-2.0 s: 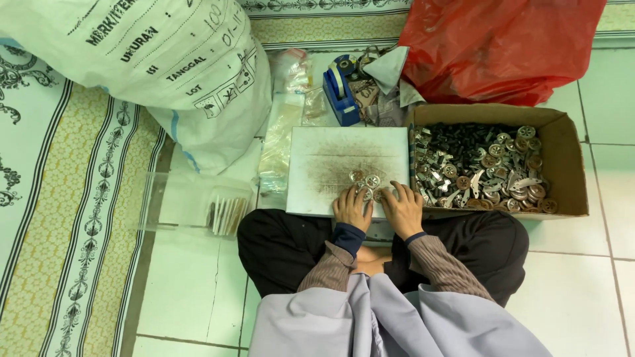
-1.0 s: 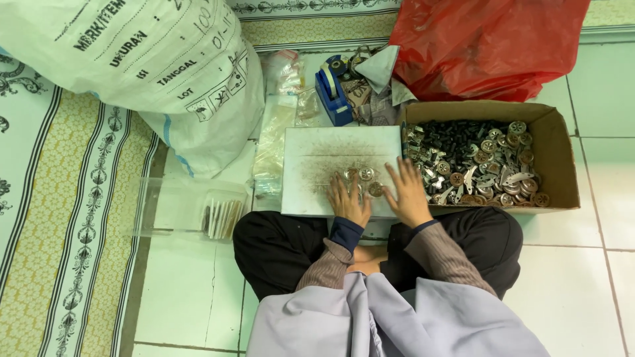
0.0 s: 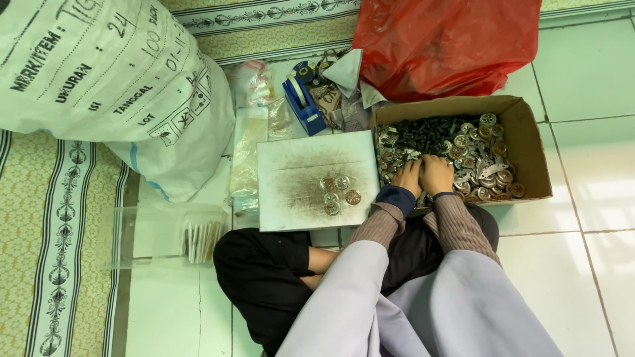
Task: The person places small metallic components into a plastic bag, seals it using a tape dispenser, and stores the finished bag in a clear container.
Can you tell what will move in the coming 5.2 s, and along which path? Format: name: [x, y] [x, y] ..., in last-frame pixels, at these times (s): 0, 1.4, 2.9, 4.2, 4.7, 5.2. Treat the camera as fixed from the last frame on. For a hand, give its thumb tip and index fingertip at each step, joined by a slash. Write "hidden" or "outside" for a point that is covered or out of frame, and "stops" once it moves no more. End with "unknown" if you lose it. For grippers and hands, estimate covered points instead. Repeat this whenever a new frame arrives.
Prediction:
copper-toned metal disc: hidden hidden [411, 165] [300, 196] stops
copper-toned metal disc: [353, 197] [339, 203] [332, 201] stops
left hand: [418, 180]/[421, 159] [340, 209]/[330, 190] [408, 171]/[406, 161] [357, 183]/[353, 173] [421, 178]/[420, 165] [418, 171]/[417, 160]
right hand: [422, 165]/[421, 158] [352, 197]/[348, 191] [415, 166]/[417, 164] [396, 158]/[402, 143] [439, 159]/[444, 149] [434, 155]/[440, 149]

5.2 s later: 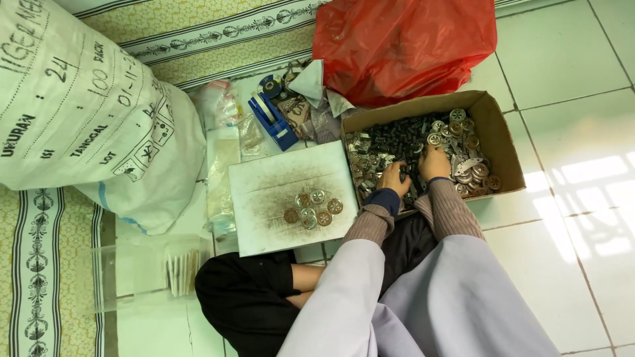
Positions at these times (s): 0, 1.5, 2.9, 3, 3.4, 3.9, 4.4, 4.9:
silver metal disc: hidden hidden [406, 164] [405, 165] [374, 188] [331, 219] [328, 218] [324, 216]
left hand: [407, 176]/[405, 164] [338, 196]/[337, 180] [402, 168]/[401, 159] [400, 168]/[397, 162] [395, 182]/[394, 168] [322, 224]/[326, 221] [323, 226]/[330, 214] [390, 178]/[390, 170]
right hand: [421, 157]/[426, 149] [361, 181]/[352, 176] [411, 166]/[408, 162] [408, 168]/[405, 164] [417, 171]/[411, 166] [336, 227]/[331, 229] [349, 212]/[336, 210] [400, 177]/[407, 169]

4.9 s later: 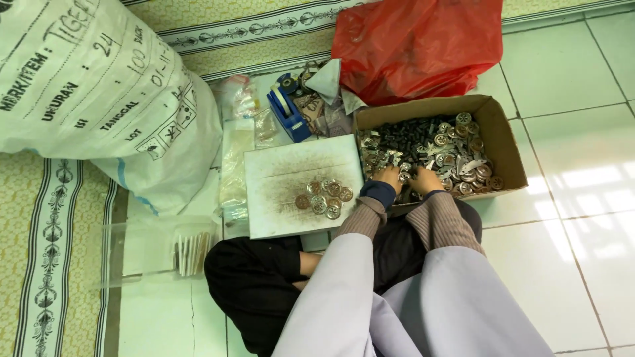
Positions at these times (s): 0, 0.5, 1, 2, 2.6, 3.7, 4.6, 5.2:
silver metal disc: [328, 184] [328, 184] [328, 184] [328, 184] [315, 172] [305, 173] [289, 177] [289, 177]
left hand: [399, 179]/[398, 171] [401, 178]/[399, 166] [393, 177]/[388, 170] [316, 216]/[302, 197] [318, 198]/[311, 178] [316, 199]/[306, 179] [250, 211]/[248, 208] [273, 216]/[268, 211]
right hand: [408, 178]/[415, 171] [408, 169]/[406, 164] [396, 170]/[397, 165] [330, 213]/[334, 187] [325, 191]/[320, 173] [313, 191]/[315, 172] [265, 201]/[262, 189] [277, 225]/[272, 201]

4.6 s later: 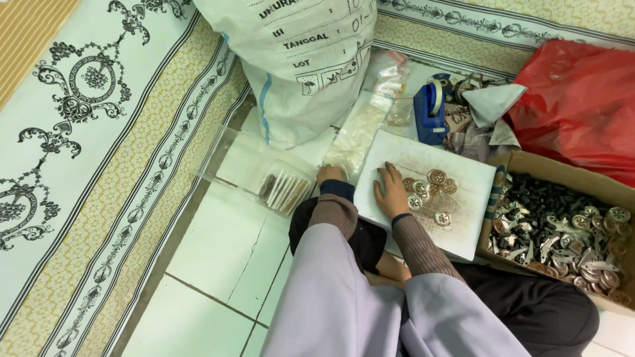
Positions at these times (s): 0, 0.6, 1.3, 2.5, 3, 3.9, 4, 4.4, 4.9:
small clear plastic bag: hidden [395, 200] [402, 193] [392, 203] [384, 202] [395, 182] [391, 180] [388, 202] [403, 202]
silver metal disc: [421, 187] [421, 187] [421, 187] [421, 187] [421, 187] [421, 187] [421, 187] [413, 188] [444, 179]
left hand: [339, 180]/[338, 176] [386, 200]/[387, 194] [401, 214]/[405, 208] [385, 196]/[382, 201] [383, 194]/[380, 193] [391, 162]/[394, 156] [388, 157]/[390, 151] [397, 185]/[398, 180] [405, 195]/[403, 185]
right hand: [375, 180]/[379, 169] [384, 210]/[386, 185] [398, 211]/[418, 192] [402, 198]/[402, 197] [415, 191]/[421, 177] [460, 169]/[452, 156] [432, 179]/[428, 169] [406, 202]/[408, 190] [457, 177]/[449, 174]

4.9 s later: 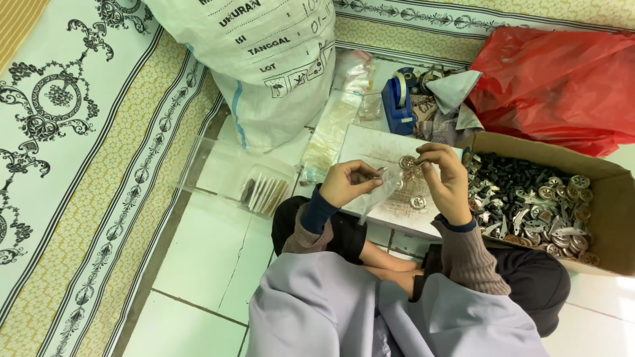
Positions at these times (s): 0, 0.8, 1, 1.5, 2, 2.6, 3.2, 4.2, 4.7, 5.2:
small clear plastic bag: [379, 190] [342, 161] [345, 169] [366, 173] [371, 183] [349, 178] [363, 181] [379, 183] [371, 170] [360, 177]
copper-toned metal disc: [384, 173] [384, 173] [381, 174] [384, 157] [381, 163] hidden hidden hidden hidden hidden
left hand: [380, 183]/[378, 174] [341, 144]/[341, 143] [348, 148]/[348, 145] [362, 158]/[361, 153] [369, 162]/[369, 157] [352, 154]/[352, 149] [364, 162]/[366, 158] [381, 164]/[383, 158] [366, 152]/[368, 150] [357, 154]/[360, 152]
right hand: [425, 160]/[418, 158] [386, 186]/[386, 168] [382, 185]/[379, 171] [391, 157]/[389, 151] [393, 160]/[381, 154] [393, 192]/[386, 178] [399, 184]/[399, 176] [397, 164]/[396, 148] [402, 168]/[403, 151] [401, 172]/[403, 165]

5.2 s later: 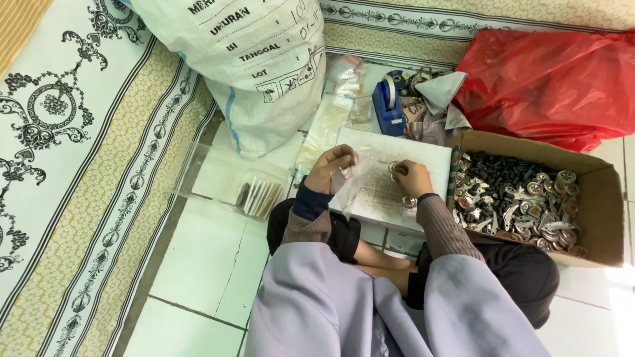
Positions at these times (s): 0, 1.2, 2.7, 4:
small clear plastic bag: [355, 178] [361, 174] [371, 191] [366, 181]
copper-toned metal disc: hidden [402, 176] hidden [405, 160]
left hand: [351, 155]/[354, 153] [362, 151]/[365, 145] [379, 165]/[382, 162] [361, 161]/[363, 156]
right hand: [396, 173]/[398, 165] [406, 139]/[399, 129] [396, 166]/[393, 162] [405, 159]/[407, 151]

